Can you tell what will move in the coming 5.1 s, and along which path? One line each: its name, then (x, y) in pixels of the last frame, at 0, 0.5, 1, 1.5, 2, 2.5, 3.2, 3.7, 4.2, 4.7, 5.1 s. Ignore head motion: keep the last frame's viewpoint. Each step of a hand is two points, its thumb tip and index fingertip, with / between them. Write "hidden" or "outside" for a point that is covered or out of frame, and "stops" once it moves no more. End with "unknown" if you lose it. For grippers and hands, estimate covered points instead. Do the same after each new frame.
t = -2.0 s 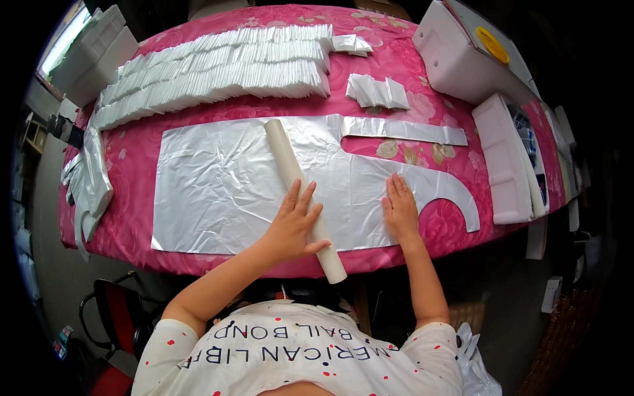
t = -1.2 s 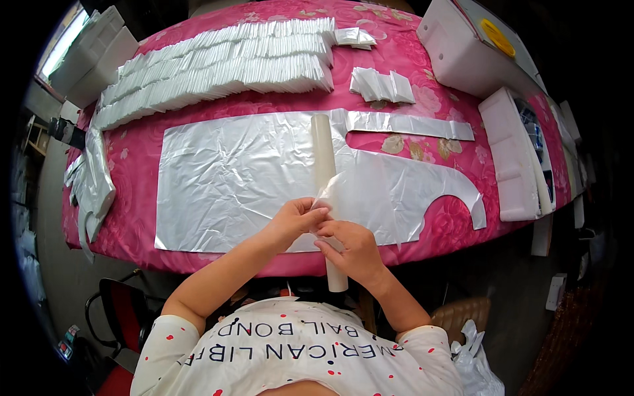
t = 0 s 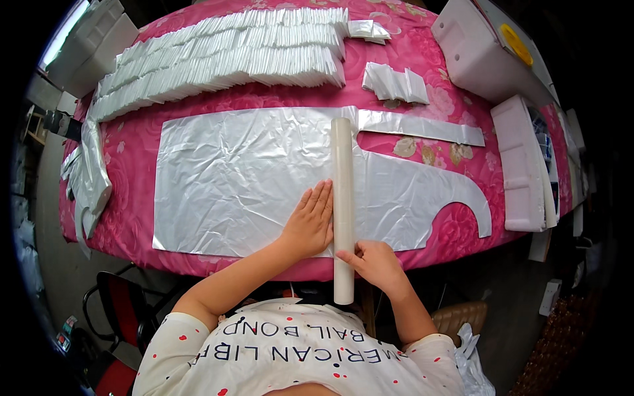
white plastic tube: (343, 210) (344, 209) (344, 209) (344, 209) (332, 210) (210, 203) (192, 197) (254, 180) (253, 244) (252, 248) (232, 284)
thin white plastic apron: (258, 182) (258, 181) (250, 181) (250, 183) (247, 182) (209, 193) (198, 165) (264, 152) (266, 221) (267, 224) (327, 169)
left hand: (331, 223)/(330, 189) (330, 224)/(330, 190) (333, 222)/(332, 190) (317, 182)/(317, 159) (289, 124)/(308, 130) (144, 234)/(161, 219) (200, 279)/(215, 249) (248, 237)/(245, 222) (227, 289)/(254, 287) (230, 292)/(255, 285) (201, 323)/(216, 312)
right hand: (337, 252)/(357, 258) (403, 111)/(393, 103) (237, 124)/(239, 114) (285, 199)/(283, 168) (328, 231)/(319, 197) (223, 216)/(211, 195) (172, 181)/(180, 158) (226, 180)/(242, 162) (302, 146)/(304, 144) (299, 157)/(301, 162) (375, 115)/(375, 120)

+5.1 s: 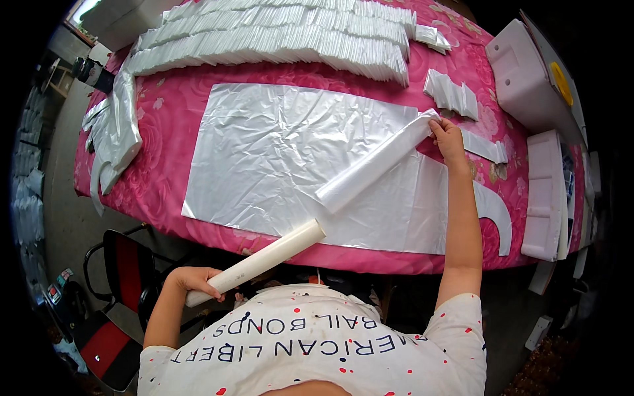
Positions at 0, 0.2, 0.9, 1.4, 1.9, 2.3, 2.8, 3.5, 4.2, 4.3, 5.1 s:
white plastic tube: (258, 263) (312, 246) (331, 190) (366, 161) (334, 205) (345, 117) (342, 125) stops
thin white plastic apron: (376, 163) (347, 168) (344, 167) (332, 177) (329, 182) (329, 186) (327, 235) (337, 231) (331, 166) stops
left hand: (220, 300)/(236, 290) (246, 268)/(259, 246) (315, 267)/(327, 222) (331, 275)/(335, 231) (316, 264)/(334, 238) (312, 262)/(333, 245) (304, 255)/(316, 247) (313, 230)/(327, 200) (326, 216)/(324, 177) (330, 222)/(330, 182) (333, 228)/(320, 184)
right hand: (429, 120)/(427, 124) (398, 119)/(396, 123) (376, 115)/(379, 113) (376, 179)/(374, 152) (352, 215)/(337, 197) (356, 128)/(346, 106) (346, 228)/(323, 212) (346, 208)/(337, 199) (346, 185)/(347, 191) (346, 185)/(347, 191) (338, 195)/(342, 172)

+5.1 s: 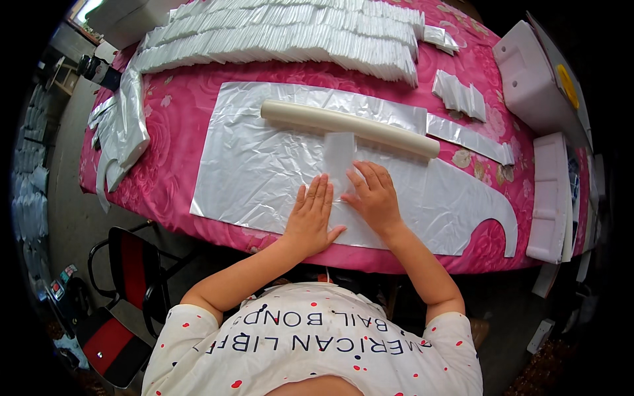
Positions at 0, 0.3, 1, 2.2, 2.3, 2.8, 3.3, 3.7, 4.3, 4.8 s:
thin white plastic apron: (340, 167) (337, 167) (341, 214) (348, 181) (348, 182) (344, 179) (279, 232) (350, 207) hidden hidden
left hand: (341, 227)/(329, 184) (333, 217)/(334, 191) (322, 244)/(335, 218) (358, 213)/(348, 165) (359, 216)/(346, 163) (348, 209)/(325, 158) (272, 254)/(278, 252) (326, 222)/(327, 204) (446, 99)/(423, 85) (449, 96)/(437, 91)
right hand: (346, 195)/(352, 171) (350, 189)/(341, 169) (355, 221)/(344, 212) (355, 184)/(358, 196) (355, 185)/(358, 196) (355, 190)/(361, 179) (270, 245)/(267, 215) (368, 200)/(370, 197) (465, 104)/(472, 103) (445, 101)/(450, 94)

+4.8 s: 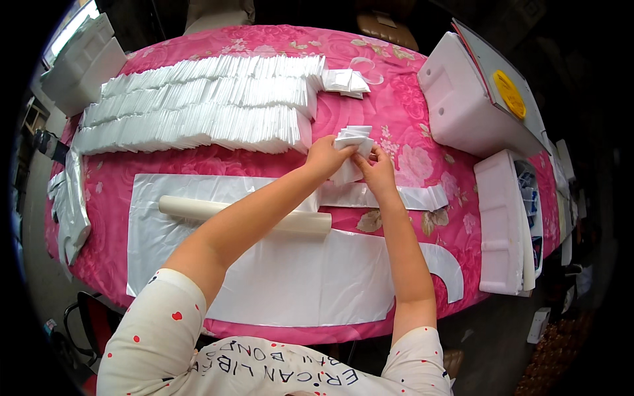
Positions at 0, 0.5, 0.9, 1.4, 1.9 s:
bunch of folded white aprons: (353, 150) (259, 272) (252, 278) (252, 288) (252, 287)
left hand: (352, 150)/(342, 146) (279, 294)/(235, 234) (270, 310)/(226, 243) (265, 317)/(224, 248) (265, 297)/(242, 259)
right hand: (350, 156)/(360, 144) (261, 289)/(275, 241) (256, 290)/(270, 247) (250, 296)/(260, 251) (252, 294)/(259, 254)

